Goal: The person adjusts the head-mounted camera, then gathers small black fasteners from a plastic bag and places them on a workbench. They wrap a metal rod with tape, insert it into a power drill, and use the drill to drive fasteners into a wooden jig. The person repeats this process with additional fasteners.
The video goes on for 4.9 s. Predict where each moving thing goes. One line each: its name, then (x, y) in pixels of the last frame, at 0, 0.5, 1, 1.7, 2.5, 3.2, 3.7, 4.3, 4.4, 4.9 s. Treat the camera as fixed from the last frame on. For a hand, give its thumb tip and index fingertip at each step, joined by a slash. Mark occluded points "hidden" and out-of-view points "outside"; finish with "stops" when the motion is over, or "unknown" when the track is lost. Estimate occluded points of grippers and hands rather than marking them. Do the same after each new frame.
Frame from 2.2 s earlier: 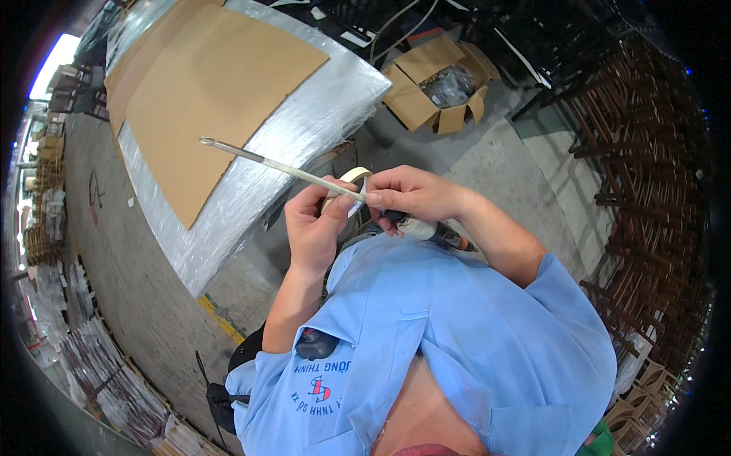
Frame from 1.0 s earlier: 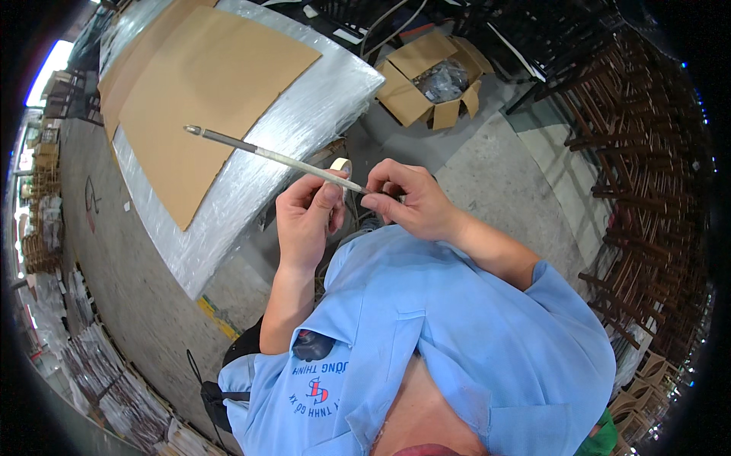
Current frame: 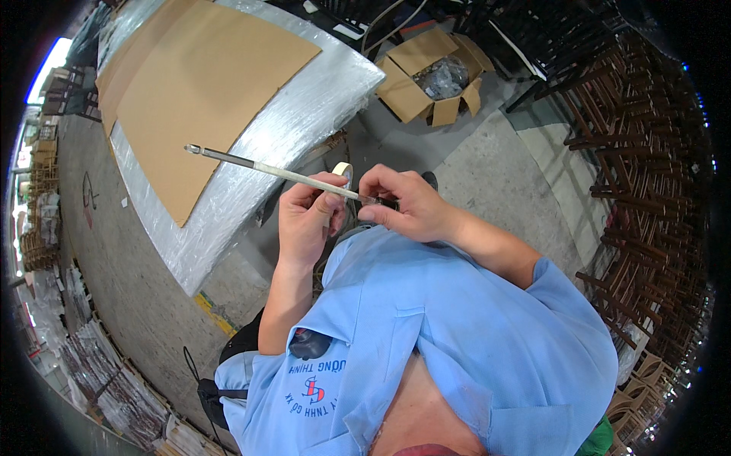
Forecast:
pneumatic screwdriver with long taped bit: (370, 201) (368, 200) (369, 200) (368, 204) (372, 192) (372, 199) (369, 191) (369, 188) (371, 186) (378, 190)
roll of masking tape: (340, 181) (349, 182) (348, 179) (351, 178) (355, 179) (359, 179) (364, 179) (364, 177) (365, 177) (367, 188)
left hand: (334, 191)/(341, 180) (340, 196)/(349, 184) (340, 197)/(350, 187) (349, 206)/(356, 190) (344, 194)/(348, 181) (349, 197)/(354, 193) (353, 192)/(358, 190) (351, 186)/(360, 188) (352, 185)/(360, 187) (360, 191)/(368, 189)

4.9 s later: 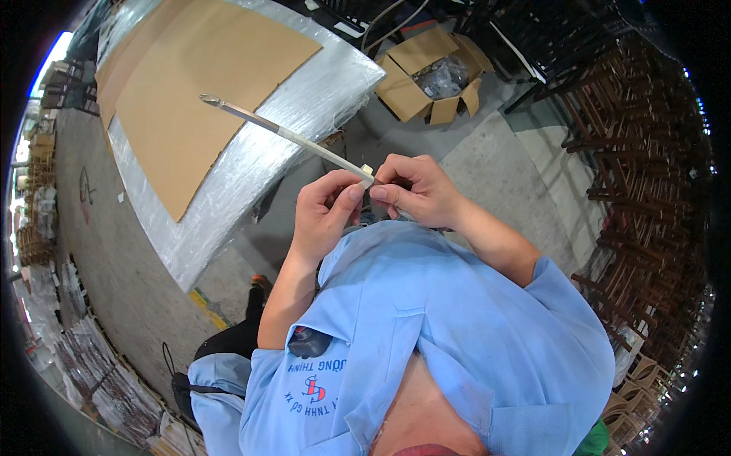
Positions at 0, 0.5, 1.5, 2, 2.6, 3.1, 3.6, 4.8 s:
pneumatic screwdriver with long taped bit: (378, 186) (376, 183) (380, 181) (379, 174) (372, 148) (354, 78) (353, 76) (388, 242)
roll of masking tape: (367, 184) (367, 188) (372, 179) (362, 175) (351, 170) (328, 139) (342, 182) hidden
left hand: (360, 186)/(367, 184) (356, 185)/(365, 183) (363, 184)/(370, 185) (361, 177)/(368, 181) (356, 148)/(362, 154) (319, 125)/(328, 128) (328, 176)/(323, 170) (339, 378)/(339, 377)
right hand: (374, 192)/(382, 195) (374, 183)/(374, 198) (376, 185)/(379, 191) (371, 180)/(370, 172) (370, 154)/(365, 146) (345, 67)/(350, 71) (346, 78)/(349, 75) (379, 248)/(388, 237)

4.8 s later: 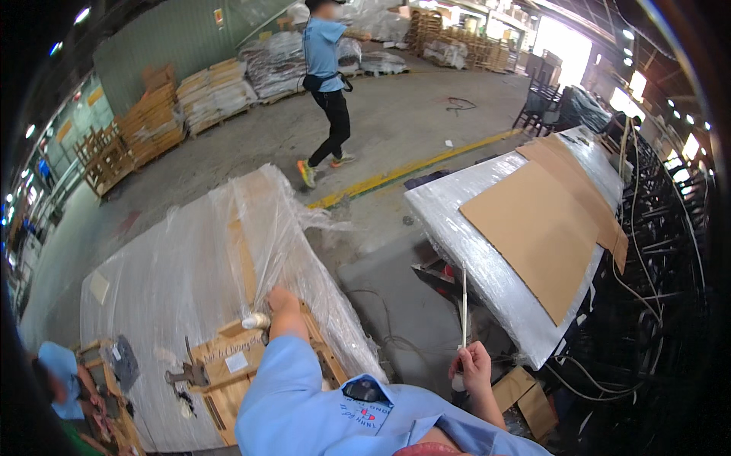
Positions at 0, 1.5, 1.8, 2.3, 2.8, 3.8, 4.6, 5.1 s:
pneumatic screwdriver with long taped bit: (464, 356) (546, 346) (548, 335) (557, 343) (511, 384) stops
left hand: (285, 290)/(284, 290) (530, 341)/(522, 369) (534, 332)/(521, 358) (526, 349)/(525, 340) (502, 364)/(513, 358) (502, 366)/(505, 359) (496, 368)/(496, 359) (499, 369)/(497, 359)
right hand: (463, 349)/(465, 356) (561, 350)/(561, 325) (556, 334)/(552, 314) (555, 346)/(552, 328) (502, 391)/(495, 376) (504, 389)/(496, 370) (500, 390)/(492, 371) (500, 391)/(490, 375)

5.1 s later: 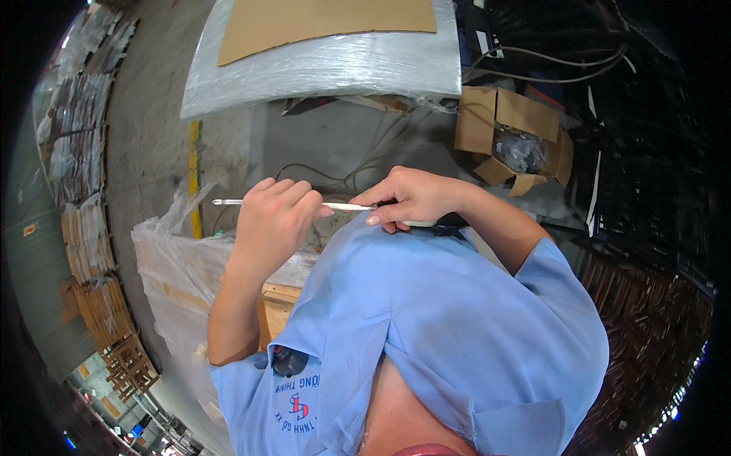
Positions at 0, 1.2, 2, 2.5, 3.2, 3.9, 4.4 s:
pneumatic screwdriver with long taped bit: (375, 207) (395, 242) (315, 306) (283, 281) (260, 255) (274, 251) (267, 281)
left hand: (330, 213)/(305, 213) (363, 257)/(344, 259) (393, 330)/(399, 311) (341, 307)/(347, 297) (317, 343)/(320, 340) (310, 341)/(312, 337) (318, 389)/(318, 389)
right hand: (372, 223)/(346, 212) (393, 256)/(412, 250) (296, 310)/(303, 304) (288, 294)/(294, 282) (268, 267)/(270, 251) (271, 254)/(268, 237) (279, 285)/(280, 280)

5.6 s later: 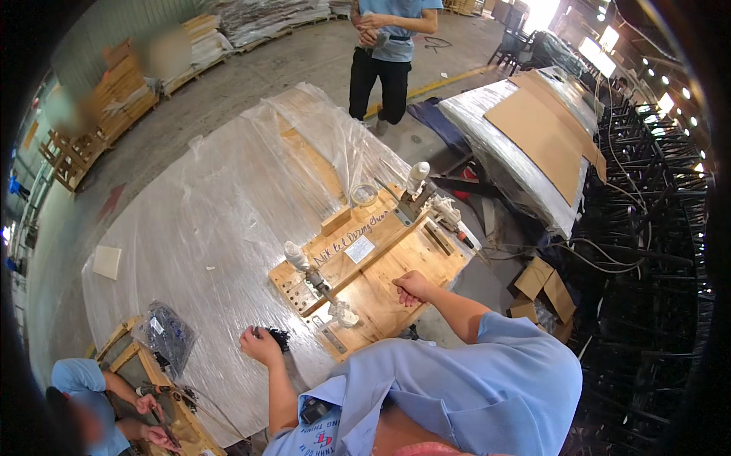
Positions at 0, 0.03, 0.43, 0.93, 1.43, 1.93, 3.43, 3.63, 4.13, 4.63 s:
left hand: (259, 330)/(249, 328) (260, 330)/(250, 328) (265, 328)/(256, 326) (261, 331)/(256, 329) (265, 343)/(260, 341) (255, 337)/(250, 335) (257, 332)/(254, 332) (255, 323)/(254, 320) (241, 326)/(226, 310) (233, 316)/(230, 311)
right hand: (394, 280)/(400, 292) (394, 281)/(400, 292) (395, 276)/(402, 287) (442, 221)/(421, 277) (452, 252)/(414, 379) (477, 273)/(420, 385) (292, 341)/(294, 335) (307, 337)/(309, 331) (309, 350)/(308, 345) (321, 367)/(317, 362)

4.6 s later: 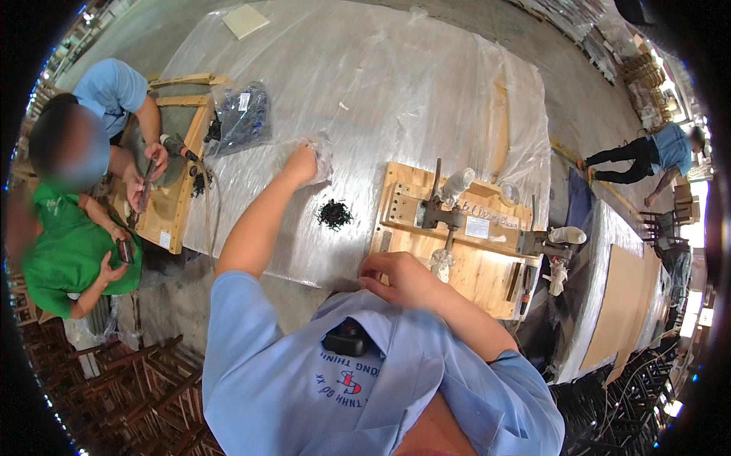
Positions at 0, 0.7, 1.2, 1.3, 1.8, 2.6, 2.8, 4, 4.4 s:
small clear plastic bag of fasteners: (312, 160) (312, 161) (312, 161) (308, 161) (312, 162) (303, 168) (284, 166) stops
left hand: (315, 160)/(316, 155) (308, 167)/(305, 151) (312, 167)/(309, 144) (311, 168)/(304, 145) (312, 167)/(302, 154) (297, 165)/(293, 158) (281, 151)/(277, 149) (271, 142)/(271, 143) (259, 139)/(259, 145)
right hand: (366, 284)/(365, 275) (436, 266)/(431, 274) stops

